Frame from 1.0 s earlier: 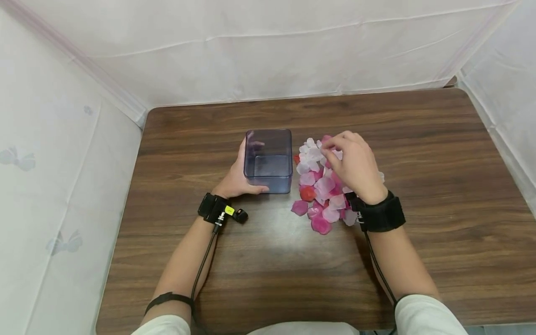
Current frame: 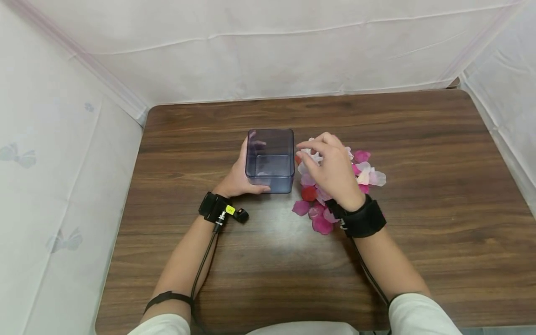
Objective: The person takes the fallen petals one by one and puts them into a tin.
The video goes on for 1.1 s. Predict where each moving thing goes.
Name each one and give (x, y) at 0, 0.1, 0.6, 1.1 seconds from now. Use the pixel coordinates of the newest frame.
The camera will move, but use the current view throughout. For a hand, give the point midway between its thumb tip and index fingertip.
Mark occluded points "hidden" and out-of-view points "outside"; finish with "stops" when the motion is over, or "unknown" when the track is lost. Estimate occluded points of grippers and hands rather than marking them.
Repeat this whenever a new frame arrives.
right hand: (292, 152) (304, 149) (312, 170) (319, 162)

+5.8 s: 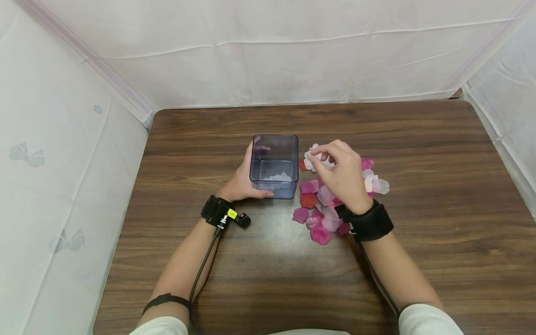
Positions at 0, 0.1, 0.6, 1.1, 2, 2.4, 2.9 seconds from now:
right hand: (305, 156) (315, 151) (340, 164) (341, 165) (338, 160) (339, 162) (337, 165)

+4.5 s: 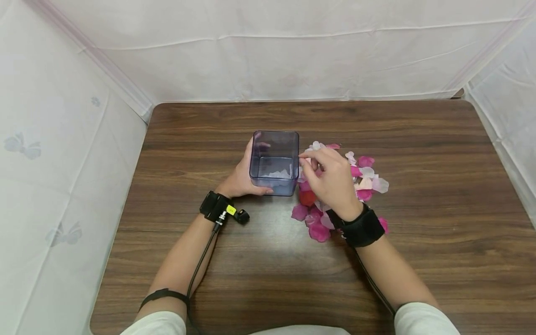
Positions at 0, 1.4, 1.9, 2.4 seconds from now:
pink petal: hidden (315, 173) (299, 147) (290, 169)
right hand: (295, 159) (308, 170) (300, 153) (288, 162)

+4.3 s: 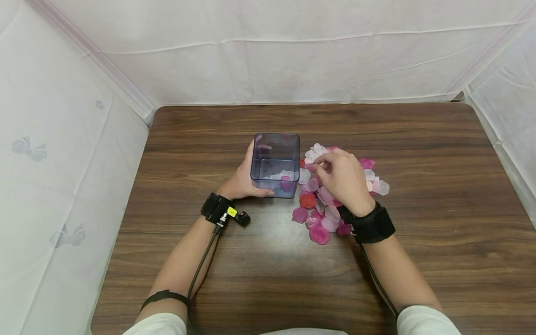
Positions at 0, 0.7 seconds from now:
magenta petal: (319, 167) (286, 161)
right hand: (310, 166) (286, 163)

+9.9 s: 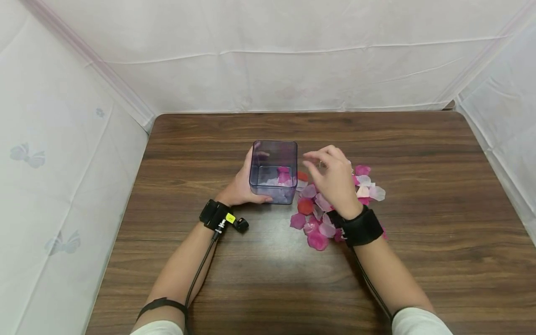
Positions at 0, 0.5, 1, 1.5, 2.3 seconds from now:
right hand: (299, 160) (329, 156) (329, 158) (330, 159) (326, 163)

